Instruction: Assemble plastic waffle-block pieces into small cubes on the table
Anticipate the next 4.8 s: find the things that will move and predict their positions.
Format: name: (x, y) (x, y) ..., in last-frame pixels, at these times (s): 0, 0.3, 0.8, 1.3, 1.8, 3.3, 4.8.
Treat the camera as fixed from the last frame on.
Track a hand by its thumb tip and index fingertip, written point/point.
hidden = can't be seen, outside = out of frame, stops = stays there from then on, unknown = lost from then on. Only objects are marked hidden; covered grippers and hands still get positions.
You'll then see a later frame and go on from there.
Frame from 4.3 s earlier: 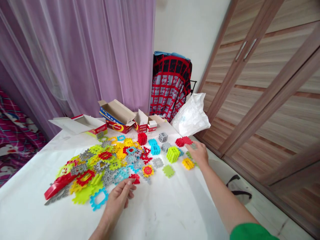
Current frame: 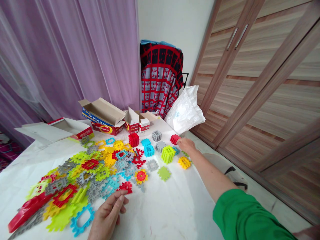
red open-frame waffle-block piece: (65, 195) (65, 195) (65, 195) (65, 195) (65, 195) (60, 203) (122, 193)
left hand: (125, 198)/(127, 194) (125, 197)/(128, 193) (125, 197)/(127, 194) (124, 197)/(126, 192) (115, 197)/(117, 190) (64, 206)/(67, 202) (115, 197)/(116, 199)
right hand: (179, 143)/(176, 145) (180, 143)/(178, 145) (181, 144)/(178, 144) (188, 144)/(184, 145) (156, 175)/(149, 175) (140, 190)/(133, 194) (129, 204)/(131, 189)

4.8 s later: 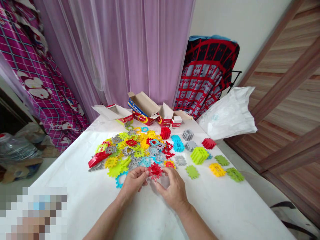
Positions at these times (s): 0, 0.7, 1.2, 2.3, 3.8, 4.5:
red open-frame waffle-block piece: (155, 171) (155, 171) (163, 152) (169, 127) (166, 130) (166, 130)
left hand: (151, 170)/(149, 173) (152, 170)/(149, 175) (147, 167)/(150, 173) (151, 173)/(152, 180) stops
right hand: (158, 181)/(162, 170) (157, 179)/(161, 168) (163, 159)/(166, 152) (166, 128)/(173, 128) (164, 130)/(171, 130) (167, 134)/(166, 128)

